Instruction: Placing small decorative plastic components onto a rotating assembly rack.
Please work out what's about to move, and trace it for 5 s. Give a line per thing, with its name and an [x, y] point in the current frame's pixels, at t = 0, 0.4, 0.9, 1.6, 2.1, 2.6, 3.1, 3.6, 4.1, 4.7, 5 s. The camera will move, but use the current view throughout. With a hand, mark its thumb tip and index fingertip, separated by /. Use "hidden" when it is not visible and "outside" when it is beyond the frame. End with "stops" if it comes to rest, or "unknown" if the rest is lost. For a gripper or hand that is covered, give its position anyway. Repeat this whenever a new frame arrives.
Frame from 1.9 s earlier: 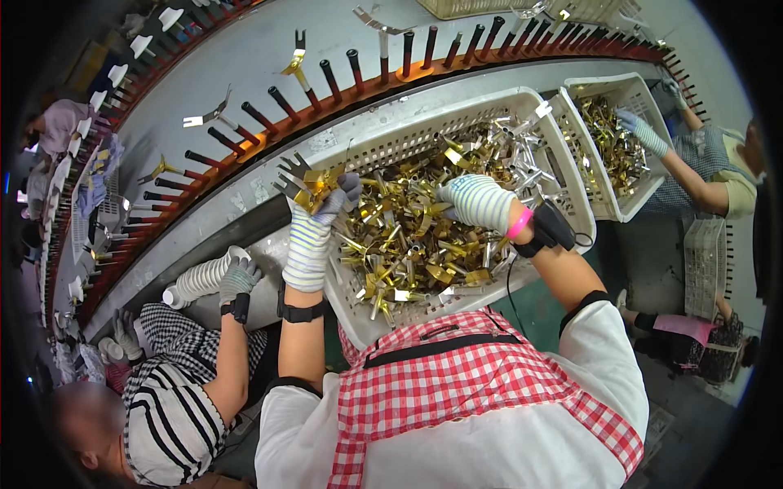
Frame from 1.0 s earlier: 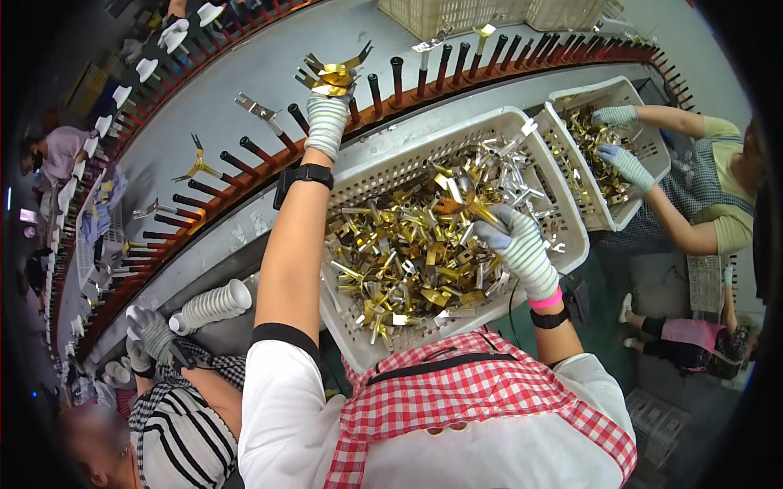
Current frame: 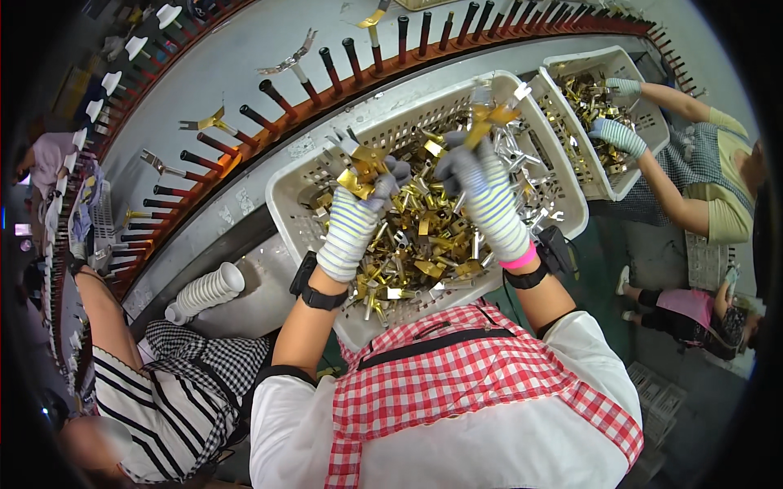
bunch of gold and silver forked pieces: [361, 169] [334, 173] [274, 128] [275, 66] [235, 132] [248, 133] [245, 133] [290, 58] [258, 76] [381, 181] [374, 195]
small bunch of silver forked pieces: hidden hidden hidden hidden hidden hidden [487, 115] [493, 162] [492, 169] [462, 158] [452, 158]
gold forked piece: hidden hidden hidden [287, 45] [234, 92] [234, 92] [234, 92] [234, 92] hidden hidden hidden
gold forked piece: hidden hidden hidden hidden hidden hidden hidden hidden [260, 60] [213, 104] [213, 104]
left hand: [392, 178]/[394, 166] [358, 176]/[364, 167] [301, 131]/[301, 108] [301, 55]/[292, 49] [259, 113]/[261, 115] [273, 115]/[267, 122] [273, 114]/[266, 111] [331, 49]/[325, 43] [282, 64]/[269, 67] [416, 189]/[412, 169] [415, 202]/[415, 195]
right hand: [458, 155]/[448, 142] [407, 200]/[396, 167] [421, 215]/[404, 209] [463, 205]/[457, 185] [500, 128]/[485, 103] [488, 124]/[485, 95] [497, 131]/[490, 110] [521, 151]/[516, 135] [505, 163]/[493, 145] [469, 169]/[477, 145] [456, 180]/[470, 159]

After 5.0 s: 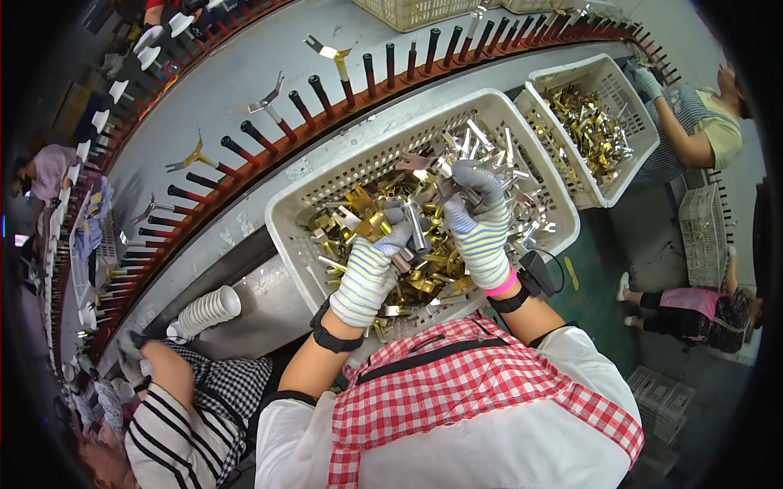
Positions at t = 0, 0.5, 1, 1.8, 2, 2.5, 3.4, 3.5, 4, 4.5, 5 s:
bunch of gold and silver forked pieces: [367, 216] [363, 217] [354, 217] [218, 129] [192, 159] [227, 156] [243, 147] [266, 165] [380, 226] [323, 222] [310, 216]
small bunch of silver forked pieces: [438, 181] [426, 209] [395, 222] hidden hidden hidden hidden hidden hidden hidden hidden
silver forked piece: hidden hidden hidden [219, 106] [194, 136] [177, 171] [177, 171] [177, 171] [177, 171] hidden hidden
left hand: [405, 223]/[405, 216] [384, 225]/[383, 209] [396, 239]/[389, 218] [213, 130]/[211, 118] [221, 142]/[211, 137] [253, 138]/[246, 123] [251, 139]/[250, 139] [297, 148]/[293, 141] [409, 252]/[411, 232] [343, 225]/[357, 211] [331, 218]/[347, 204]
right hand: [442, 201]/[455, 181] [411, 251]/[413, 233] [412, 239]/[406, 218] [477, 237]/[481, 221] [483, 234]/[488, 219] [477, 235]/[482, 220] [471, 231]/[476, 212] [471, 231]/[473, 211] [417, 245]/[412, 219] [488, 179]/[483, 172] [471, 206]/[467, 195]

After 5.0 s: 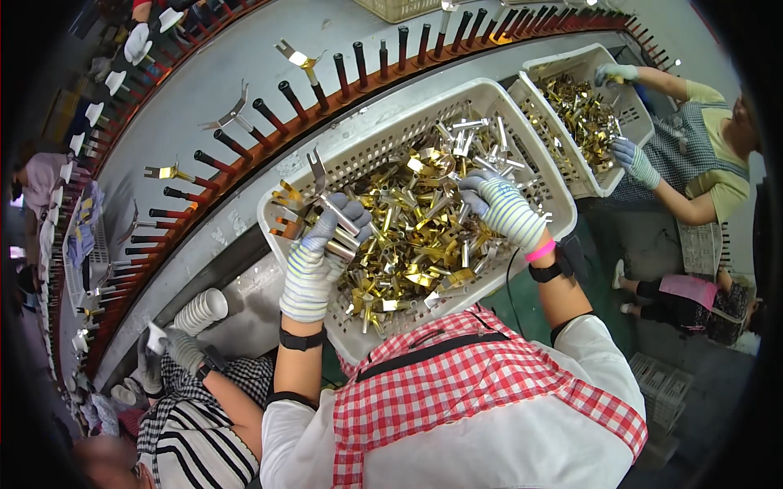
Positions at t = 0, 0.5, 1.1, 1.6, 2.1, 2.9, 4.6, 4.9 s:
bunch of gold and silver forked pieces: [303, 214] [268, 204] [239, 100] [291, 166] [367, 211] [325, 197] [303, 186] [298, 188]
silver forked piece: hidden [462, 193] [463, 198] [428, 160] [413, 162] hidden hidden hidden
gold forked piece: hidden hidden hidden hidden hidden [453, 197] [315, 168] [309, 168]
silver forked piece: [321, 183] [265, 167] [241, 74] [220, 112] [220, 112] [220, 112] hidden hidden
left hand: [325, 215]/[342, 200] [296, 191]/[297, 170] [255, 88]/[256, 83] [328, 156]/[328, 140] [392, 216]/[398, 205] [353, 197]/[360, 180] [337, 190]/[338, 177] [329, 187]/[332, 174]
right hand: [470, 198]/[465, 186] [469, 234]/[467, 206] [473, 242]/[466, 213] [461, 201]/[453, 188] [434, 208]/[424, 185] [482, 162]/[467, 150] [379, 175]/[379, 148] [387, 214]/[379, 202]

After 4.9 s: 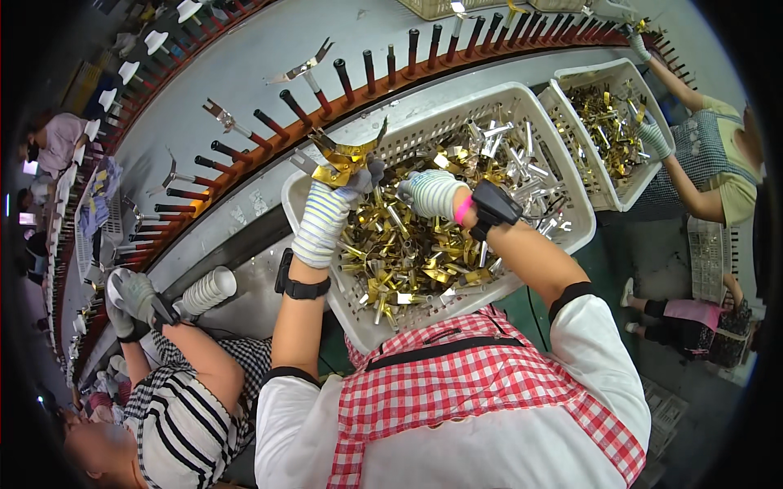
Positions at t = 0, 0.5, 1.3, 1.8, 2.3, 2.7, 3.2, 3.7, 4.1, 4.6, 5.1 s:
bunch of gold and silver forked pieces: [333, 169] [280, 89] [294, 141] [386, 179] [380, 192] [389, 190] [242, 110] [223, 114] [194, 185] [274, 73] [238, 117]
gold forked piece: [349, 149] [297, 72] [257, 88] [257, 88] [257, 88] [257, 88] [257, 88] hidden hidden hidden hidden
silver forked piece: hidden hidden [491, 128] [431, 148] [422, 218] [423, 212] [451, 208] [520, 222] [523, 211] [532, 213] [523, 209]
gold forked piece: hidden hidden hidden hidden hidden hidden hidden [220, 96] [167, 146] stops
left hand: [365, 170]/[367, 159] [322, 78]/[323, 69] [334, 128]/[330, 115] [407, 187]/[412, 179] [419, 195]/[411, 170] [409, 196]/[429, 182] [279, 102]/[264, 89] [244, 106]/[231, 108] [203, 159]/[211, 160] [302, 69]/[305, 61] [265, 99]/[256, 101]
right hand: [415, 205]/[407, 192] [413, 209]/[412, 201] [512, 152]/[503, 148] [448, 198]/[450, 183] [430, 231]/[436, 214] [443, 232]/[444, 212] [458, 224]/[455, 197] [520, 228]/[525, 207] [519, 223]/[527, 201] [525, 227]/[534, 206] [520, 221]/[526, 205]

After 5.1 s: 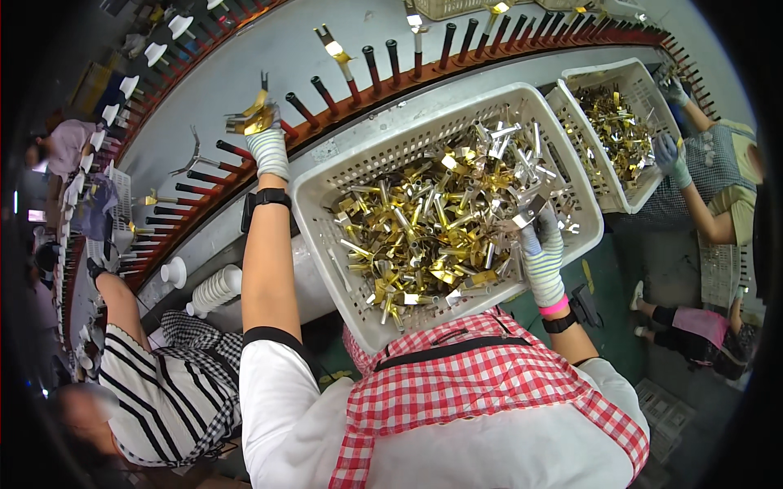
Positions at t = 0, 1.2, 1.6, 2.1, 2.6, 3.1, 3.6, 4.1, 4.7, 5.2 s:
bunch of gold and silver forked pieces: [251, 120] [275, 166] [274, 167] [267, 163] [298, 82] [261, 95] [272, 154] [413, 201] [419, 190] [259, 98]
small bunch of silver forked pieces: hidden hidden hidden hidden hidden [557, 196] [593, 174] [508, 148] [460, 210] hidden
gold forked piece: [259, 101] [155, 186] [155, 186] [155, 186] [155, 186] hidden hidden hidden hidden hidden
gold forked piece: hidden hidden hidden hidden hidden [271, 86] [248, 119] [248, 119] [248, 119] hidden
left hand: [277, 103]/[268, 105] [296, 145]/[297, 138] [297, 145]/[299, 138] [284, 143]/[290, 135] [327, 63]/[324, 55] [290, 93]/[278, 92] [308, 128]/[298, 126] [448, 207]/[451, 194] [433, 201]/[437, 186] [289, 83]/[281, 77]
right hand: [526, 226]/[532, 210] [534, 238]/[531, 216] [517, 264]/[516, 242] [529, 235]/[517, 211] [529, 237]/[520, 214] [558, 212]/[564, 194] [584, 193]/[581, 181] [507, 184]/[498, 161] [460, 241]/[456, 235] [533, 238]/[534, 215]

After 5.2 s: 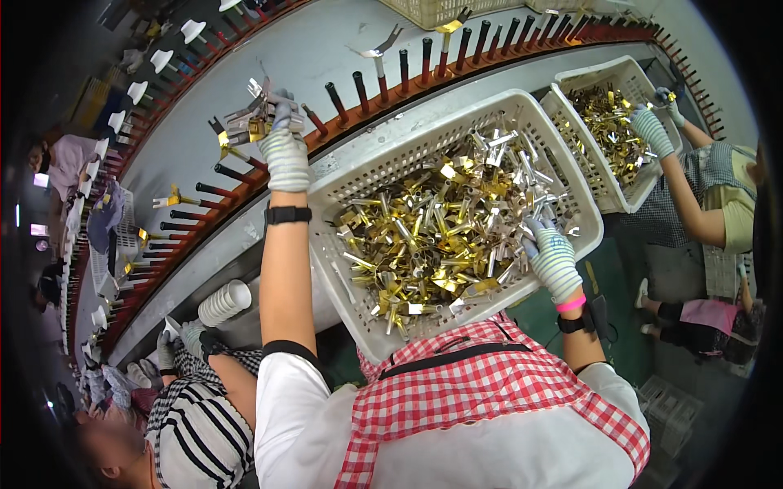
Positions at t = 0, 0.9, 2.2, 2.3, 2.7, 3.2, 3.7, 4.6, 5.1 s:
bunch of gold and silver forked pieces: [251, 120] [253, 197] [280, 100] [280, 101] [316, 174] [405, 207] [365, 175] [278, 97] [229, 143]
small bunch of silver forked pieces: hidden [536, 224] [498, 195] [498, 194] [494, 180] [455, 187] hidden hidden hidden
silver forked piece: hidden hidden hidden hidden hidden [491, 172] [475, 194] [502, 227] [507, 219]
silver forked piece: hidden hidden [279, 70] [280, 71] [264, 107] [264, 107] [264, 107] hidden hidden
left hand: [279, 104]/[271, 97] [280, 172]/[272, 163] [306, 82]/[299, 84] [304, 83]/[297, 86] [365, 162]/[358, 144] [436, 220]/[431, 199] [392, 173]/[398, 159] [286, 89]/[285, 85] [246, 141]/[238, 146]
right hand: [528, 243]/[528, 221] [543, 239]/[539, 219] [522, 203]/[513, 200] [521, 203]/[511, 199] [515, 205]/[507, 191] [474, 217]/[466, 201] [479, 231]/[463, 227] [516, 242]/[521, 225] [515, 236]/[517, 219]

